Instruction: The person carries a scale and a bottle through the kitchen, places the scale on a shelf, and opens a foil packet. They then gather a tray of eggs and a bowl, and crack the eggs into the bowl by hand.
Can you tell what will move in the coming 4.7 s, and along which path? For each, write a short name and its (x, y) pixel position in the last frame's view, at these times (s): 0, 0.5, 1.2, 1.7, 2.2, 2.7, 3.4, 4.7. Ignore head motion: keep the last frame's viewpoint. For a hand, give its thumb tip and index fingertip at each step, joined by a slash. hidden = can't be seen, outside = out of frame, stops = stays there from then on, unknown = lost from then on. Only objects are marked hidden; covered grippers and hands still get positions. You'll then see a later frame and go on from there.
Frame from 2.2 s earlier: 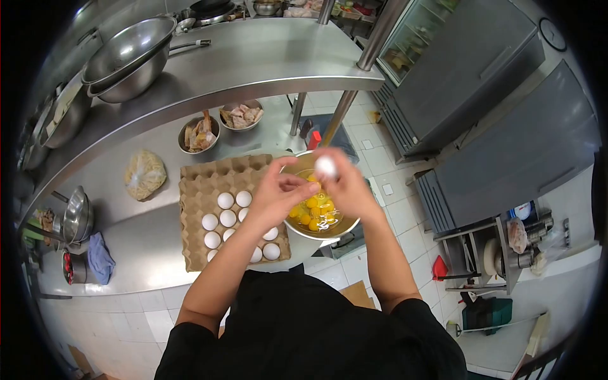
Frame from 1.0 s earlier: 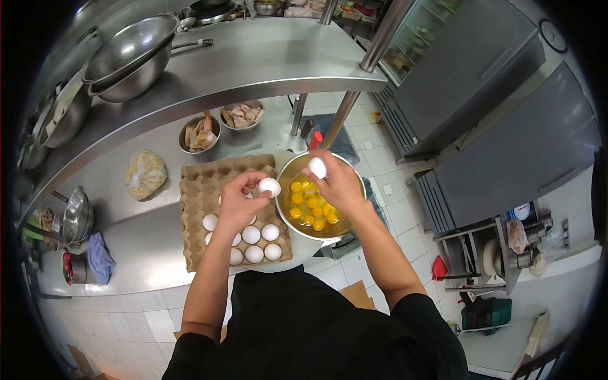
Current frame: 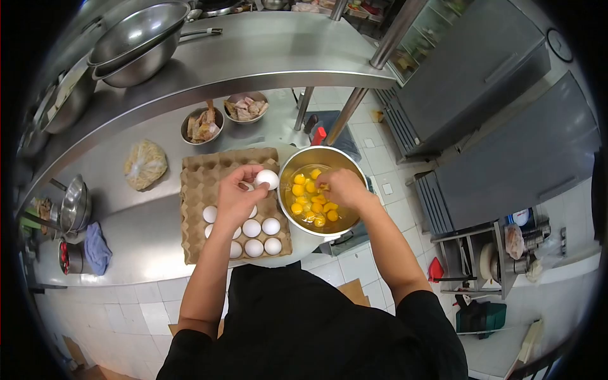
right hand: (325, 189)/(320, 183) (330, 187)/(325, 182) (371, 176)/(371, 170) (325, 201)/(320, 199) (335, 196)/(328, 190) (327, 200)/(322, 192) (351, 178)/(347, 171) (387, 184)/(385, 172)

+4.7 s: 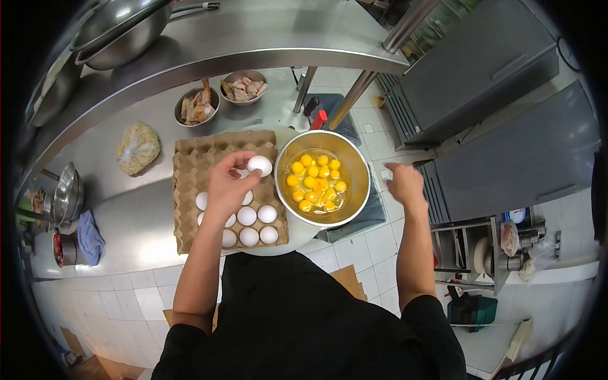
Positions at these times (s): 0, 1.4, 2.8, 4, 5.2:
white egg: (259, 166) (252, 165) (259, 164) (270, 163) (266, 177)
right hand: (390, 174)/(388, 161) (307, 175)/(304, 171) (326, 176)/(321, 168) (383, 198)/(388, 180) (319, 194)/(316, 193)

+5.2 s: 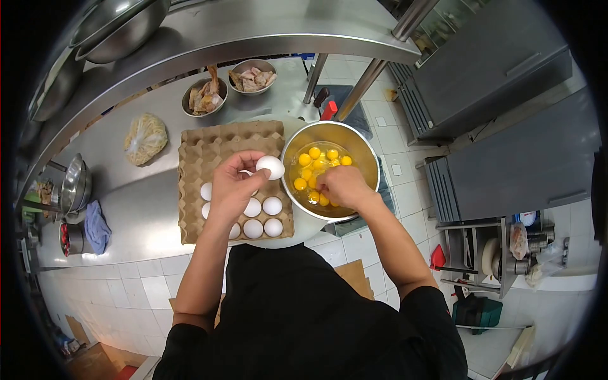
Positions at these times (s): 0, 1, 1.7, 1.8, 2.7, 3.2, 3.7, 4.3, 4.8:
white egg: (270, 168) (290, 168) (374, 110) (368, 121) (320, 155) (409, 152) hidden hidden hidden
white egg: hidden hidden (246, 168) (246, 168) (248, 154) (290, 167) (383, 111) (344, 148) (425, 139)
white egg: hidden (224, 171) (224, 171) (224, 171) (224, 171) (224, 171) (224, 171) (226, 167) (271, 160)
left hand: (267, 169)/(264, 154) (287, 168)/(285, 150) (228, 174)/(227, 153) (235, 174)/(236, 153) (246, 157)/(246, 142) (281, 154)/(283, 147) (271, 164)/(252, 144) (231, 168)/(220, 163) (268, 158)/(264, 151)
right hand: (327, 188)/(323, 186) (325, 169)/(320, 141) (379, 101)/(372, 94) (369, 112)/(364, 106) (309, 164)/(322, 144) (411, 149)/(430, 136) (375, 107)/(378, 96) (335, 141)/(335, 139) (399, 129)/(423, 119)

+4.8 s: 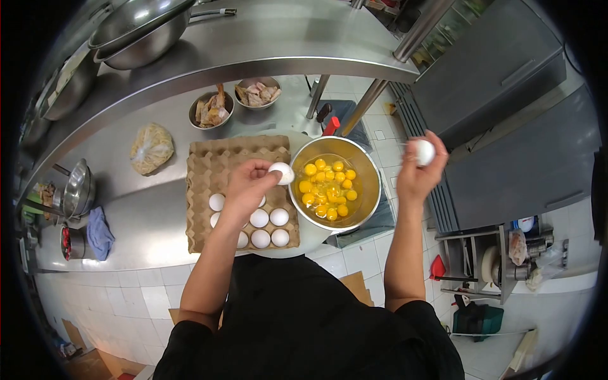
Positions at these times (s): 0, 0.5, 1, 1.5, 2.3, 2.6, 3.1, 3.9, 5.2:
white egg: (281, 173) (327, 188) (378, 132) (338, 164) hidden hidden hidden hidden hidden
white egg: (279, 217) (281, 218) (283, 219) (282, 196) (388, 122) (374, 133) (350, 167) hidden hidden
white egg: (280, 237) (280, 237) (280, 237) (280, 237) (280, 237) (283, 238) (282, 208) hidden hidden
white egg: (259, 199) (259, 199) (259, 199) (259, 199) (259, 199) (259, 199) (259, 199) (259, 199) (340, 166)
left hand: (278, 171)/(274, 164) (320, 193)/(314, 182) (279, 223)/(285, 210) (282, 200)/(277, 187) (285, 245)/(285, 221) (280, 244)/(283, 226) (285, 217)/(275, 202) (259, 199)/(263, 180) (305, 204)/(303, 188)
right hand: (399, 143)/(421, 133) (331, 182)/(330, 158) (379, 120)/(375, 114) (334, 163)/(344, 147) (389, 112)/(388, 107) (376, 126)/(372, 118) (344, 165)/(356, 147) (377, 110)/(371, 105) (337, 170)/(336, 149)

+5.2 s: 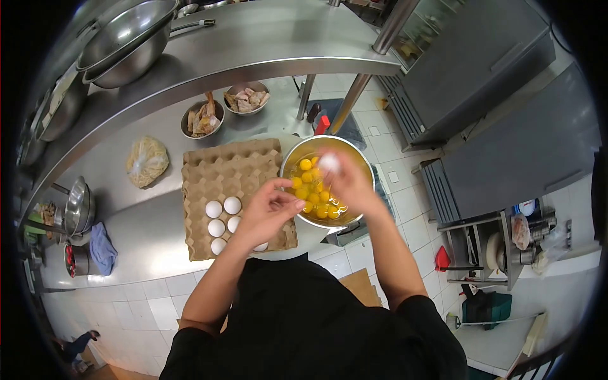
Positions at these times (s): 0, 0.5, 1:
white egg: (329, 163) (359, 135) (332, 167)
white egg: hidden (256, 223) (281, 207)
left hand: (297, 204)/(294, 188) (251, 227)/(257, 214) (279, 214)/(276, 197)
right hand: (326, 168)/(324, 147) (365, 123)/(358, 117) (321, 170)/(332, 145)

